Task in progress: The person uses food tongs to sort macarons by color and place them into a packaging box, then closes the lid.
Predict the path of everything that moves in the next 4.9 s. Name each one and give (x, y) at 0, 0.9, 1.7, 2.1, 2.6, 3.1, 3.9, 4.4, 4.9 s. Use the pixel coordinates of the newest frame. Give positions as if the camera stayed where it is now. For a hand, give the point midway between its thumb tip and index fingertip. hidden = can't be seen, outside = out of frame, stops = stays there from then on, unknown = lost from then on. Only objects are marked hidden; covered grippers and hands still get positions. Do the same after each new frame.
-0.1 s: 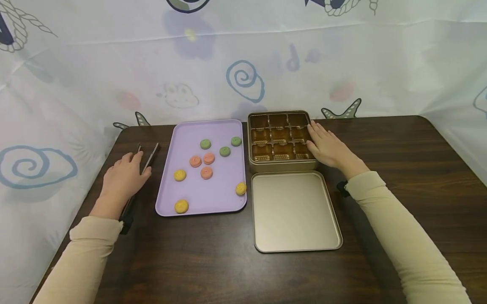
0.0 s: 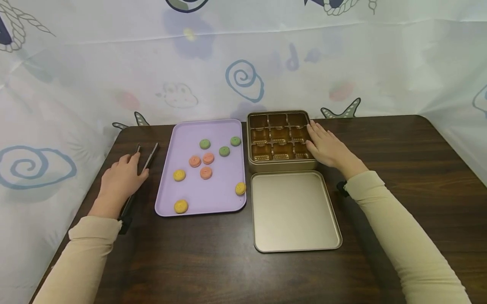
metal food tongs: (142, 168) (139, 172) (142, 165) (157, 157) (168, 156) (173, 155) (174, 159) (174, 160) (173, 156)
green macaron: (205, 144) (205, 144) (205, 144) (205, 144) (205, 144) (205, 144) (205, 144) (204, 143) (203, 134)
left hand: (137, 162) (130, 173) (136, 166) (152, 157) (167, 156) (170, 157) (169, 161) (169, 162) (169, 156)

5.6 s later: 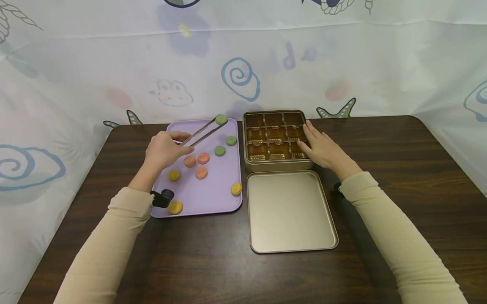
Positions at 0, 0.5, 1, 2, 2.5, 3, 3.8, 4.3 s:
metal food tongs: (191, 141) (210, 136) (221, 139) (217, 139) (205, 148) (188, 168) (187, 186) (190, 189)
green macaron: (221, 119) (241, 114) (251, 118) (254, 128) stops
left hand: (186, 143) (207, 138) (218, 140) (215, 139) (202, 150) (185, 168) (185, 187) (187, 190)

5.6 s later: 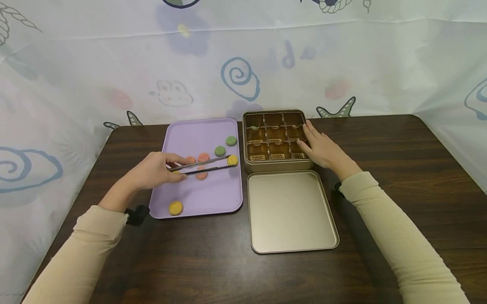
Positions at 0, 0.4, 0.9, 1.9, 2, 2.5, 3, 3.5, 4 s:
metal food tongs: (189, 169) (196, 153) (211, 147) (208, 145) (206, 146) (198, 148) stops
yellow macaron: (232, 160) (237, 139) (250, 133) (255, 141) stops
left hand: (182, 170) (190, 156) (206, 150) (204, 148) (202, 148) (194, 150) (193, 151) stops

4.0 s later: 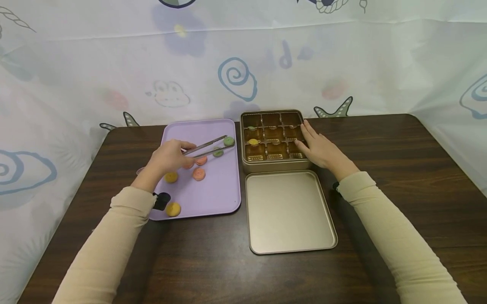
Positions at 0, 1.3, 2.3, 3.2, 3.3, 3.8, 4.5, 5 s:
metal food tongs: (196, 152) (191, 148) (205, 156) (211, 162) (210, 162) (206, 162) (186, 168) (168, 171)
green macaron: (229, 141) (228, 133) (246, 144) (254, 151) (254, 151) (256, 157) stops
left hand: (189, 154) (186, 150) (200, 158) (207, 164) (207, 164) (203, 165) (180, 170) (165, 173)

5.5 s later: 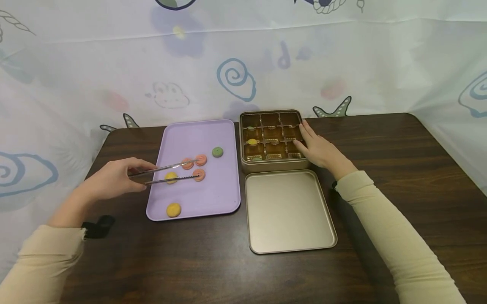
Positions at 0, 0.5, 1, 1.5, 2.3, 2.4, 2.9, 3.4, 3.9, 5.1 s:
metal food tongs: (149, 177) (138, 187) (134, 199) (135, 205) (149, 194) (150, 194) (142, 199) (146, 197) (145, 199) (178, 159)
yellow macaron: (174, 209) (174, 209) (174, 209) (174, 209) (182, 192) (182, 192) (182, 191) (184, 193) (184, 193) (216, 136)
left hand: (146, 178) (135, 189) (131, 200) (134, 206) (144, 196) (145, 196) (138, 200) (140, 199) (140, 200) (177, 162)

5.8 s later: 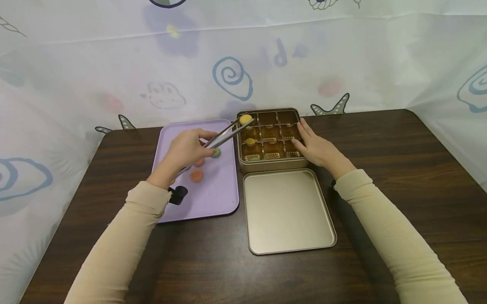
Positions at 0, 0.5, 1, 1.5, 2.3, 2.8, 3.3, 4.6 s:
metal food tongs: (214, 142) (232, 136) (239, 134) (234, 134) (210, 136) (190, 144) (178, 155) (180, 161)
yellow macaron: (246, 120) (259, 114) (264, 116) (268, 126) stops
left hand: (210, 143) (226, 136) (234, 136) (230, 133) (206, 136) (187, 143) (175, 155) (175, 163)

